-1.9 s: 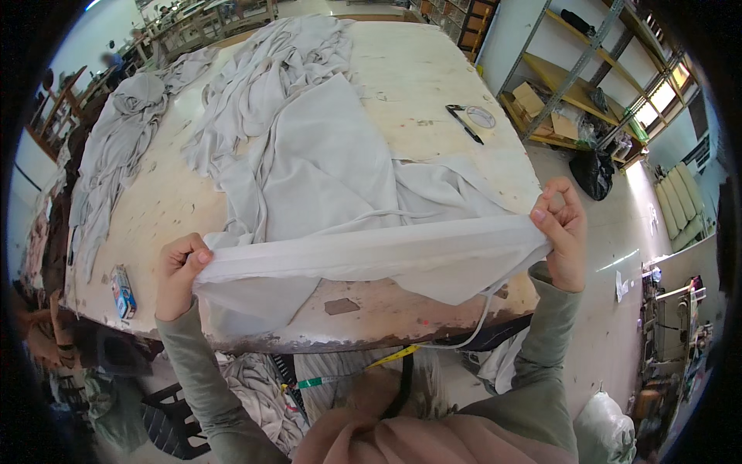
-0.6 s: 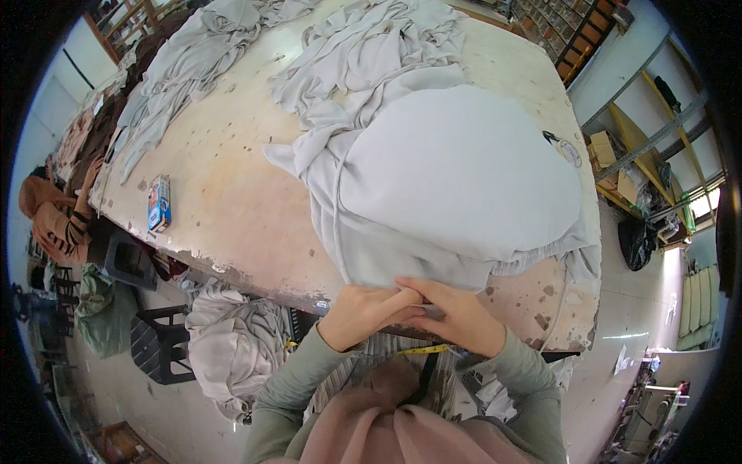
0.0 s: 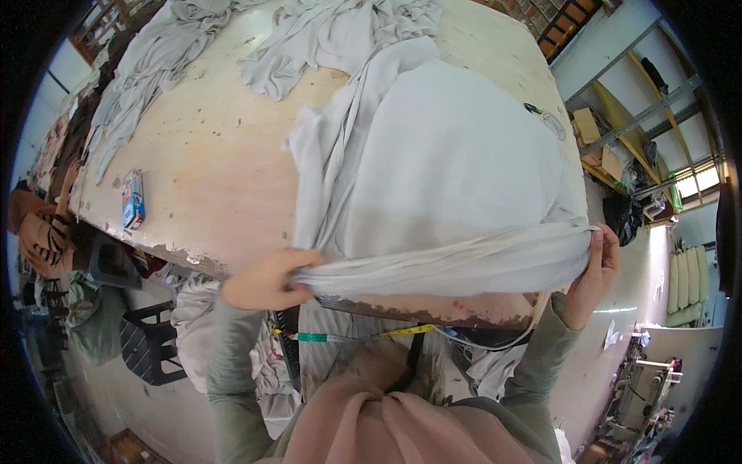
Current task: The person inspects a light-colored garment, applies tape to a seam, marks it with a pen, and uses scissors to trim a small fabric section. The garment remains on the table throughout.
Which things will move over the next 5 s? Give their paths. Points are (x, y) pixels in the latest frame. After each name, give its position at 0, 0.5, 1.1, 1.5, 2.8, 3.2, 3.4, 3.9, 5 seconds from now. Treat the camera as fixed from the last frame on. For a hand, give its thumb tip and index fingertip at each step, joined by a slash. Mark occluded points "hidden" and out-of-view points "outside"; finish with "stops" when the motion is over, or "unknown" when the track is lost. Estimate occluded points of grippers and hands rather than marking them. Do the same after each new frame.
light grey garment with ties: (435, 186) (430, 195) (438, 190) (451, 187) (455, 178) (454, 179) (458, 184) (468, 190) (438, 185)
left hand: (308, 298)/(319, 274) (241, 215)/(246, 204) (392, 226)/(390, 222) (333, 232)/(328, 238) (383, 219)/(371, 185) (410, 246)/(413, 231) (438, 284)/(447, 263) (437, 274)/(437, 274) (343, 252)/(347, 236)
right hand: (599, 233)/(595, 228) (506, 239)/(506, 226) (491, 240)/(493, 231) (542, 245)/(544, 241) (424, 229)/(418, 182) (477, 136)/(474, 135) (557, 114)/(550, 117) (618, 128)/(614, 126) (391, 247)/(387, 234)

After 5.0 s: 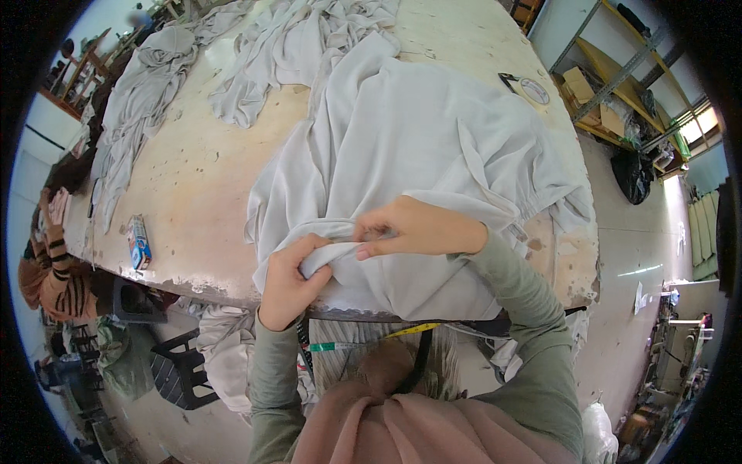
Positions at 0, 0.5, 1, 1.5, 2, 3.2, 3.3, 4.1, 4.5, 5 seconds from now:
light grey garment with ties: (406, 180) (388, 187) (327, 154) (332, 155) (335, 186) (318, 184) (318, 183) (311, 201) (327, 227) (334, 202)
left hand: (324, 264)/(326, 247) (208, 226)/(214, 221) (181, 206)/(177, 179) (194, 217)/(196, 207) (250, 197)/(237, 193) (394, 183)/(389, 173) (398, 186)/(392, 177) (147, 316)/(107, 318) (120, 274)/(114, 267) (169, 243)/(167, 243)
right hand: (360, 254)/(359, 240) (567, 347)/(552, 330) (544, 218)/(537, 192) (501, 255)/(484, 236) (438, 270)/(423, 242) (438, 196)/(439, 181) (436, 202)/(436, 185) (481, 233)/(477, 205) (567, 211)/(551, 186) (365, 291)/(346, 265)

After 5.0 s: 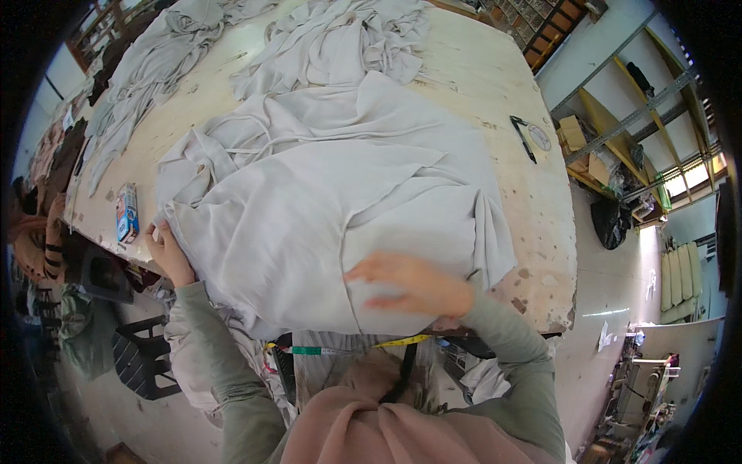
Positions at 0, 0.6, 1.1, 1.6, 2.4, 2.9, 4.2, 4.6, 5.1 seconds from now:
light grey garment with ties: (336, 209) (319, 192) (319, 213) (321, 216) (316, 227) (339, 209) (354, 201) (356, 198) (357, 217)
left hand: (162, 220)/(158, 219) (161, 216)/(157, 215) (153, 237)/(158, 237) (170, 300)/(177, 298) (184, 288)/(175, 284) (366, 160)/(369, 163) (275, 79)/(267, 91) (264, 101)/(257, 107) (220, 180)/(216, 181)
right hand: (375, 298)/(359, 271) (403, 100)/(405, 89) (472, 178)/(482, 175) (393, 167)/(400, 161) (392, 173)/(395, 172) (380, 186)/(379, 177) (441, 206)/(436, 205) (485, 216)/(482, 217) (505, 260)/(503, 261)

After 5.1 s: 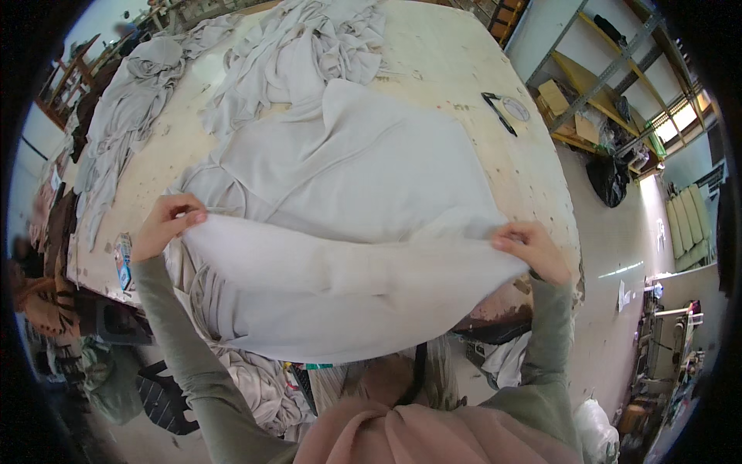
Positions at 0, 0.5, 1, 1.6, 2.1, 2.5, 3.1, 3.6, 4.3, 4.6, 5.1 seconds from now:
light grey garment with ties: (342, 226) (359, 221) (332, 226) (332, 226) (332, 226) (332, 226) (332, 226) (332, 226) (350, 223) stops
roll of masking tape: (516, 109) (516, 109) (524, 103) (404, 306) (399, 317) (391, 309) (362, 288) (442, 345) (534, 205) stops
small piece of masking tape: hidden hidden hidden hidden hidden hidden (402, 349) (512, 240) (562, 174) (420, 176) (430, 170)
left hand: (201, 218)/(198, 219) (243, 211)/(240, 183) (308, 291)/(295, 262) (424, 366)/(414, 339) (414, 362)/(404, 342) (412, 348)/(401, 332) (390, 336)/(392, 302) (458, 389)/(469, 401) (384, 241)/(377, 236) (387, 250)/(378, 236) (371, 242)/(367, 240)
right hand: (497, 244)/(496, 245) (507, 187)/(504, 188) (525, 118)/(525, 111) (434, 306)/(420, 280) (403, 304)/(394, 275) (415, 312)/(411, 289) (430, 377)/(429, 371) (522, 230)/(531, 221) (528, 212)/(557, 182) (427, 245)/(422, 210) (432, 232)/(440, 178)

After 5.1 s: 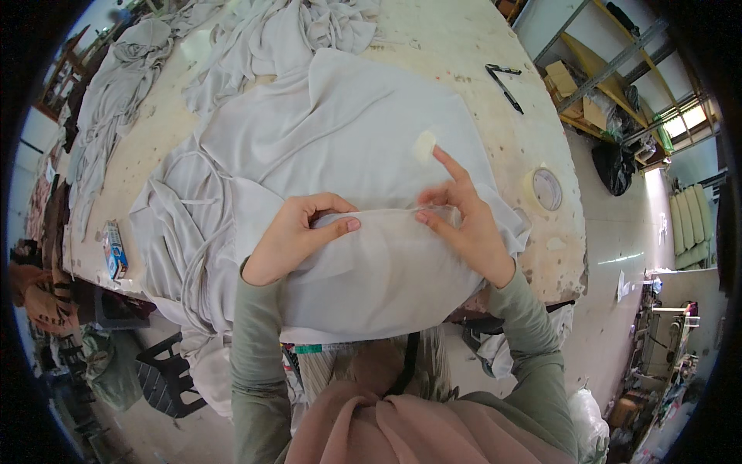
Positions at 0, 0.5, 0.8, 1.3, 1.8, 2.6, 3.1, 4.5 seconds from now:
small piece of masking tape: (424, 145) (376, 202) (379, 207) (378, 229) hidden hidden hidden hidden
left hand: (356, 225)/(353, 223) (363, 221)/(363, 220) (371, 232)/(362, 223) (324, 233)/(312, 225) (254, 113)/(247, 103) (351, 159)/(357, 144) (433, 187)/(443, 157) (394, 203)/(403, 166)
right hand: (426, 215)/(435, 155) (384, 213)/(386, 192) (380, 209)/(382, 195) (391, 226)/(400, 227) (448, 220)/(449, 225) (443, 244)/(449, 241) (462, 228)/(464, 220) (415, 165)/(401, 167)

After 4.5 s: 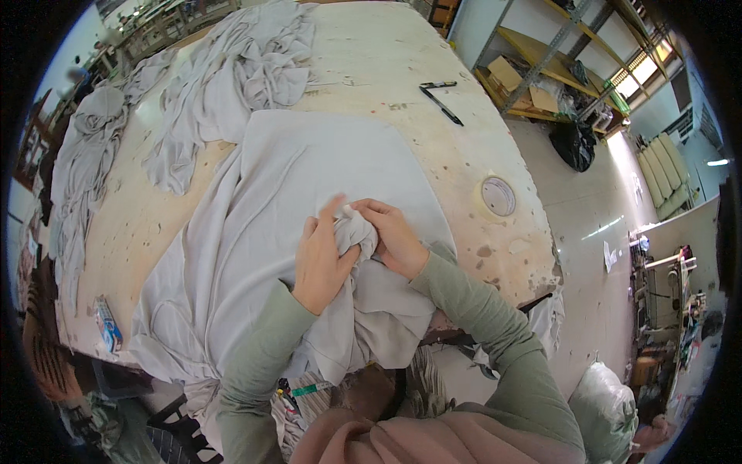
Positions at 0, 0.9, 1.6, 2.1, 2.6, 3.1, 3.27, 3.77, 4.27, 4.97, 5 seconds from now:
light grey garment with ties: (307, 244) (305, 244) (300, 246) (294, 247) (298, 251) (295, 248) (298, 250) (308, 255) (294, 265) (289, 270) (290, 271)
small piece of masking tape: hidden hidden hidden hidden hidden (367, 201) (382, 186) hidden hidden hidden hidden
left hand: (349, 246)/(350, 210) (335, 220)/(333, 201) (333, 218)/(343, 219) (330, 218)/(343, 224) (342, 220)/(345, 219) (356, 238)/(357, 210) (362, 246)/(361, 215) (301, 245)/(305, 227) (316, 223)/(318, 203) (324, 219)/(322, 225) (316, 219)/(314, 225)
right hand: (362, 205)/(350, 209) (346, 228)/(348, 198) (358, 226)/(348, 215) (368, 240)/(348, 230) (367, 207)/(363, 198) (378, 194)/(375, 189) (393, 178)/(386, 177) (524, 82)/(512, 75) (444, 180)/(439, 170) (375, 214)/(375, 208) (378, 217)/(377, 210)

